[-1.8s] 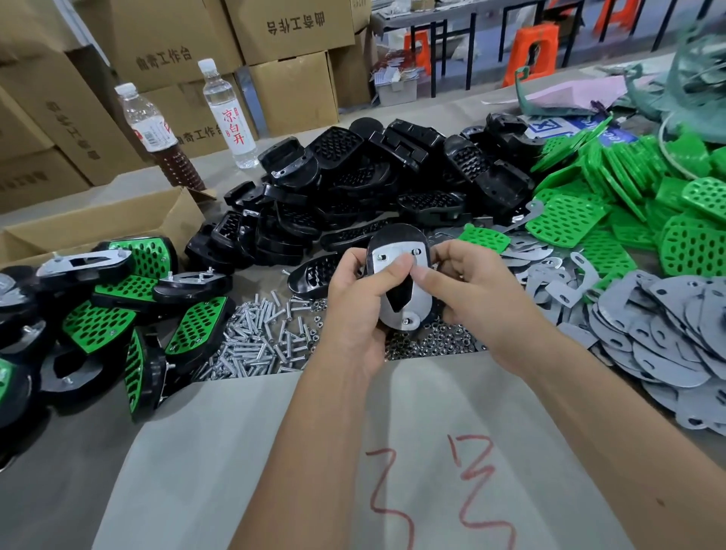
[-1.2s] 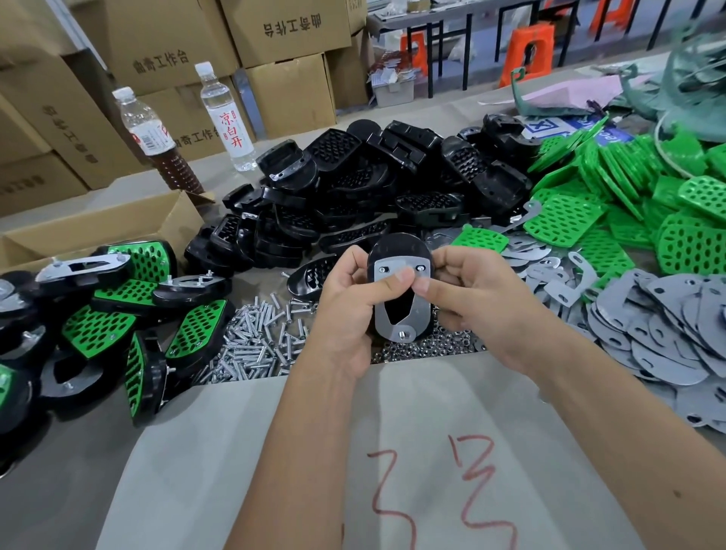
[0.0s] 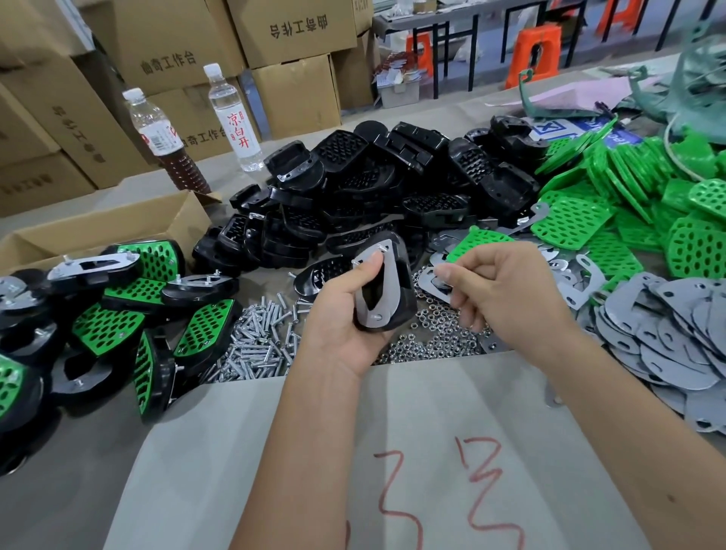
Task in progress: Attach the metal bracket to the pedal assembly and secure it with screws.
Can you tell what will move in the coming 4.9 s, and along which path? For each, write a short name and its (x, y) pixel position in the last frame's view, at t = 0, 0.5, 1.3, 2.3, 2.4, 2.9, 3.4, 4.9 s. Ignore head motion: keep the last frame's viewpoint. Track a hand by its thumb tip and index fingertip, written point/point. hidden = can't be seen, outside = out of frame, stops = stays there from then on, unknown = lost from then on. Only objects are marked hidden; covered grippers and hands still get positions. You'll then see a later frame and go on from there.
black pedal with metal bracket: (383, 284) (400, 292) (410, 298) (413, 299) (410, 298) (405, 290) (401, 249) (400, 301)
small steel nut: hidden (436, 269) (424, 270) (428, 270) (424, 271) (415, 269) hidden (417, 272)
left hand: (389, 258)/(398, 258) (400, 273)/(398, 265) (407, 271)/(398, 279) (417, 281)/(400, 281) (415, 279)/(396, 281) (409, 273)/(390, 273) (392, 266)/(393, 244) (406, 283)/(387, 282)
right hand: (437, 267)/(449, 288) (440, 262)/(442, 261) (430, 271)/(426, 268) (423, 278)/(429, 270) (423, 277)/(431, 275) (417, 281)/(424, 277) (434, 276)/(436, 286) (424, 275)/(420, 261)

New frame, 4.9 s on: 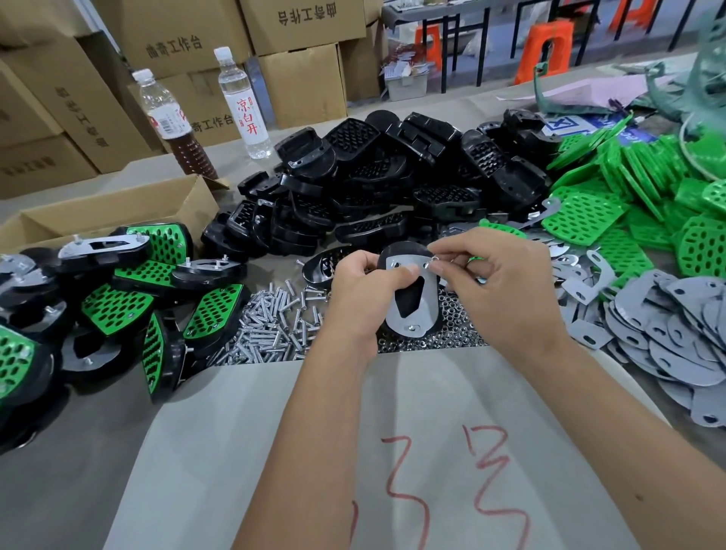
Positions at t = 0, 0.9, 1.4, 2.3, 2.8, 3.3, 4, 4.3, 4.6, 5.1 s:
small steel nut: (428, 262) (425, 265) (424, 259) (426, 263) (432, 278) (429, 265) stops
left hand: (416, 273)/(398, 271) (418, 274)/(401, 272) (419, 271)/(402, 270) (422, 274)/(407, 271) (423, 288)/(411, 281) (417, 274)/(399, 274) (431, 275)/(408, 275) (422, 276)/(404, 276) (430, 275)/(406, 276) (421, 277)/(404, 277)
right hand: (435, 265)/(432, 250) (430, 267)/(429, 262) (429, 264)/(424, 254) (432, 266)/(424, 262) (432, 284)/(440, 281) (441, 266)/(433, 265) (435, 266)/(432, 264) (432, 269)/(433, 267) (431, 268)/(435, 267) (438, 266)/(428, 263)

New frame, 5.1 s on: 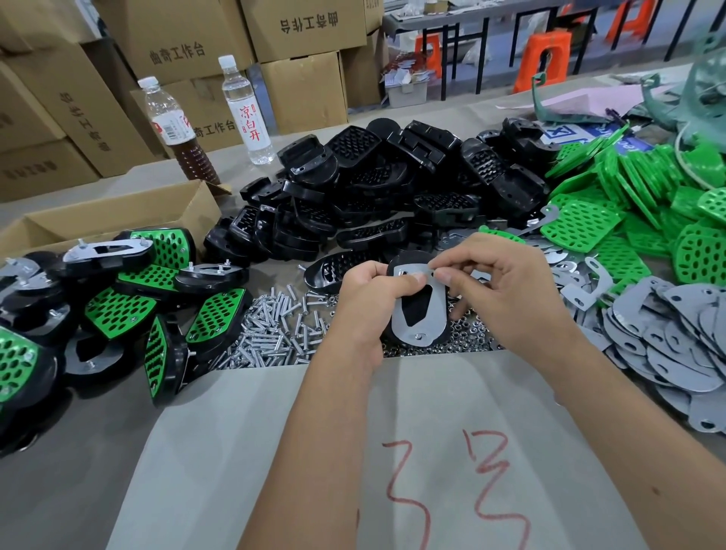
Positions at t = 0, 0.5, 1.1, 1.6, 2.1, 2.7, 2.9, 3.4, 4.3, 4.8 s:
black pedal with metal bracket: (417, 301) (420, 301) (421, 301) (422, 301) (424, 303) (423, 301) (423, 304) (418, 298) (419, 299) (391, 310)
left hand: (422, 282)/(404, 282) (430, 282)/(412, 280) (435, 282)/(408, 281) (429, 283)/(408, 281) (435, 288)/(412, 284) (428, 282)/(406, 283) (431, 287)/(410, 284) (424, 279)/(411, 278) (434, 278)/(408, 279) (411, 285)/(384, 279)
right hand: (438, 272)/(429, 269) (431, 273)/(430, 262) (435, 279)/(438, 275) (439, 277)/(433, 267) (434, 281)/(448, 280) (436, 277)/(433, 271) (435, 280)/(442, 278) (439, 274)/(453, 280) (444, 274)/(445, 275) (420, 287)/(420, 294)

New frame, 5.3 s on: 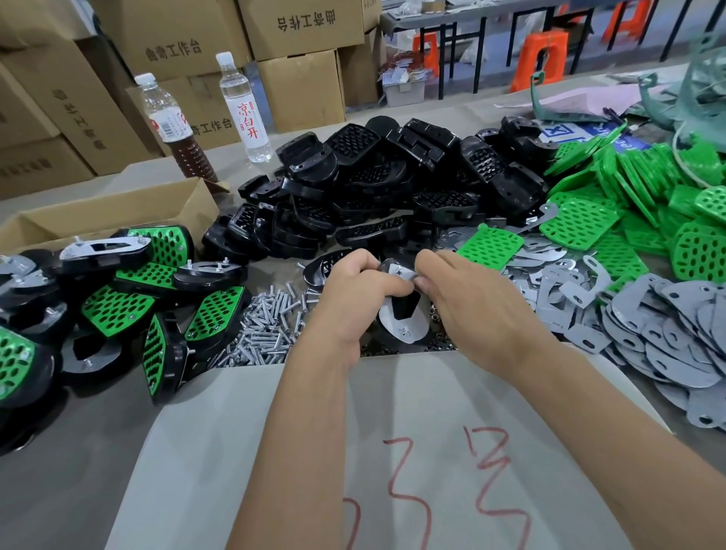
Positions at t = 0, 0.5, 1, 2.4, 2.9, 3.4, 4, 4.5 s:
black pedal with metal bracket: (402, 302) (400, 281) (382, 274) (425, 247) (435, 247) (431, 250) (430, 249) (445, 248)
left hand: (409, 289)/(385, 277) (404, 273)/(389, 265) (388, 266)/(379, 263) (436, 257)/(424, 243) (443, 260)/(436, 243) (439, 263)/(435, 243) (440, 259)/(432, 240) (451, 261)/(443, 242)
right hand: (420, 278)/(433, 290) (429, 265)/(447, 283) (419, 328)/(428, 332) (450, 251)/(451, 241) (452, 251)/(458, 242) (455, 251)/(452, 238) (455, 235)/(459, 248) (465, 227)/(477, 260)

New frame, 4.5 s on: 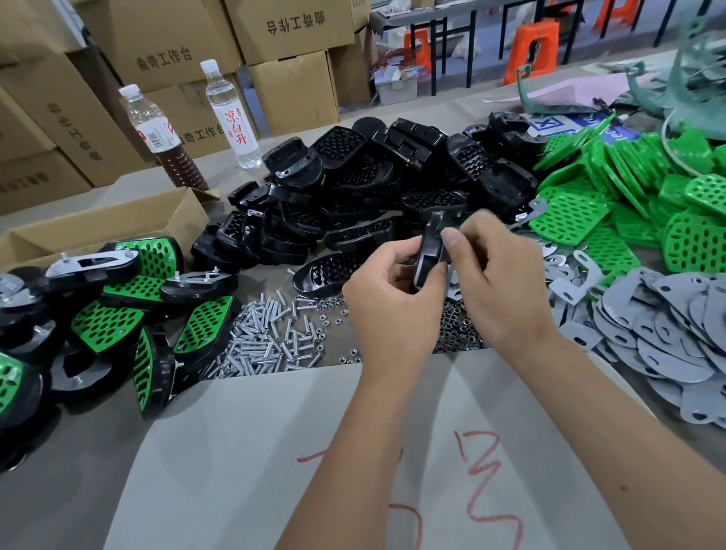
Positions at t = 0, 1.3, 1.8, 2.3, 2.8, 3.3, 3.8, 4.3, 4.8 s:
black pedal with metal bracket: (431, 249) (429, 250) (427, 266) (421, 273) (424, 270) (426, 269) (423, 274) (422, 277) (444, 283)
left hand: (438, 263)/(428, 244) (429, 268)/(423, 246) (416, 261)/(396, 240) (413, 254)/(381, 251) (398, 251)/(382, 251) (373, 251)/(376, 254) (392, 254)/(372, 288) (378, 261)/(374, 285) (404, 284)/(413, 287)
right hand: (450, 228)/(463, 261) (453, 231)/(467, 206) (444, 250)/(445, 226) (405, 302)/(417, 235) (421, 284)/(420, 236) (427, 279)/(424, 235) (417, 292)/(420, 239) (415, 290)/(418, 238) (449, 279)/(429, 262)

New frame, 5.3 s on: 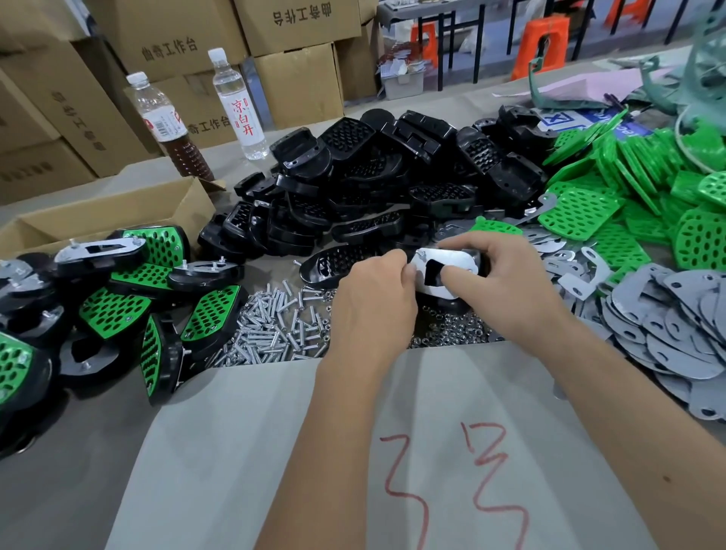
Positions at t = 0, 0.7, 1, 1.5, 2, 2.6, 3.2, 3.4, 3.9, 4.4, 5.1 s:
black pedal with metal bracket: (447, 276) (415, 244) (357, 240) (376, 245) (392, 249) (395, 253) (400, 257) (394, 254) (389, 252) (391, 250) (424, 243)
left hand: (405, 262)/(396, 291) (406, 242)/(413, 262) (371, 254)/(358, 251) (391, 271)/(380, 254) (409, 276)/(392, 262) (403, 274)/(392, 267) (406, 276)/(402, 266) (399, 274)/(395, 264) (395, 270)/(391, 259) (406, 266)/(373, 272) (426, 253)/(414, 273)
right hand: (448, 272)/(432, 253) (425, 245)/(426, 224) (411, 299)/(405, 286) (423, 277)/(422, 275) (424, 279)/(424, 278) (418, 278)/(414, 274) (408, 284)/(414, 273) (432, 243)/(460, 288) (429, 259)/(425, 212) (418, 265)/(429, 241) (463, 249)/(469, 220)

